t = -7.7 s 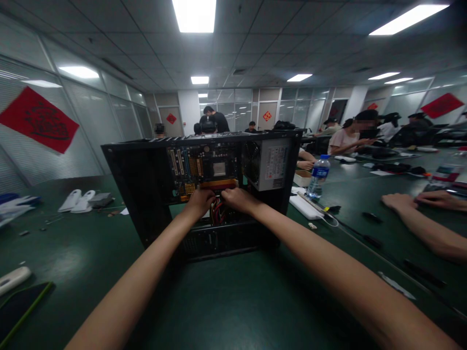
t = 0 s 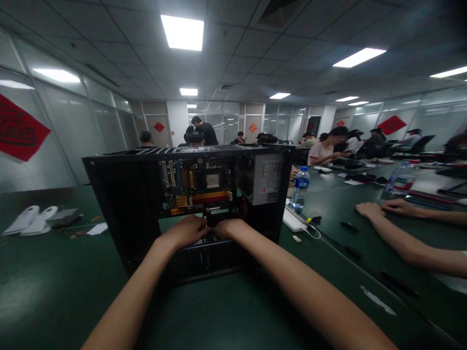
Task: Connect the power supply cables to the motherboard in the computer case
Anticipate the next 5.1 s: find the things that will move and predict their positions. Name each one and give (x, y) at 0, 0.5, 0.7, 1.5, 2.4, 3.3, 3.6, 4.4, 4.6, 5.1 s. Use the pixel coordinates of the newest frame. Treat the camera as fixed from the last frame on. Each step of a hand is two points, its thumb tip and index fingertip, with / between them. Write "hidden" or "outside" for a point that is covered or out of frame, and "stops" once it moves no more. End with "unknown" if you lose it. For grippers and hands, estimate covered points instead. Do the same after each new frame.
multicolored power supply cable bundle: (214, 231) (210, 224) (217, 220) (222, 210) (215, 209) (213, 228) (219, 230) (274, 194) (274, 191) (261, 193)
left hand: (215, 231)/(211, 235) (210, 212)/(211, 209) (211, 232)/(216, 212) (211, 211)/(210, 219) (206, 218)/(202, 214) (181, 198)/(180, 198) (180, 200)/(178, 202) (223, 215)/(223, 223) (233, 201)/(237, 202) (232, 221)/(232, 222)
right hand: (226, 242)/(222, 239) (213, 202)/(214, 212) (216, 187)/(224, 205) (234, 198)/(230, 195) (226, 193)/(227, 205) (220, 247)/(229, 254) (243, 263)/(233, 255) (330, 155)/(296, 159) (333, 147)/(294, 157) (297, 153)/(277, 163)

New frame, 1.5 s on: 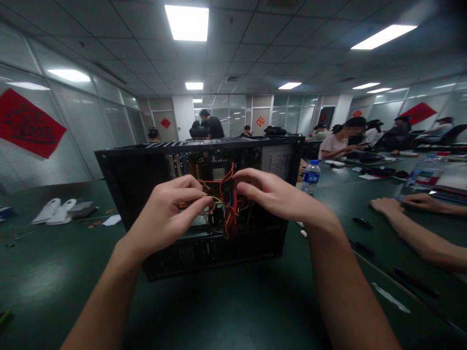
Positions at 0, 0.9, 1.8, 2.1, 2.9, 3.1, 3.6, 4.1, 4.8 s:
multicolored power supply cable bundle: (228, 201) (220, 200) (219, 219) (225, 220) (281, 186) (281, 183) (268, 185) (260, 191) (257, 190)
left hand: (217, 202)/(215, 210) (212, 208)/(208, 204) (187, 188)/(187, 188) (186, 191)/(184, 193) (229, 206)/(229, 215) (239, 194)/(243, 195) (237, 213)/(238, 214) (224, 232)/(228, 209) (241, 228)/(244, 220)
right hand: (239, 189)/(236, 187) (231, 185)/(232, 197) (225, 237)/(234, 245) (248, 253)/(238, 245) (343, 141)/(305, 147) (347, 131)/(303, 146) (307, 140)/(284, 152) (280, 147)/(281, 163) (277, 146)/(275, 162)

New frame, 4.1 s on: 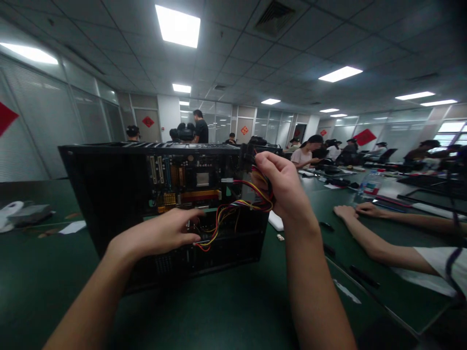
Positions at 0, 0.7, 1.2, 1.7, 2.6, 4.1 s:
multicolored power supply cable bundle: (242, 197) (240, 196) (232, 198) (224, 200) (205, 202) (196, 202)
left hand: (205, 239)/(211, 216) (223, 235)/(226, 226) (203, 248)/(207, 240) (201, 237)/(204, 239) (203, 189)/(203, 195) (195, 184)/(197, 189)
right hand: (262, 157)/(262, 172) (259, 156)/(257, 171) (246, 158)/(247, 174) (230, 165)/(231, 177) (210, 178)/(210, 183) (214, 185)/(199, 176)

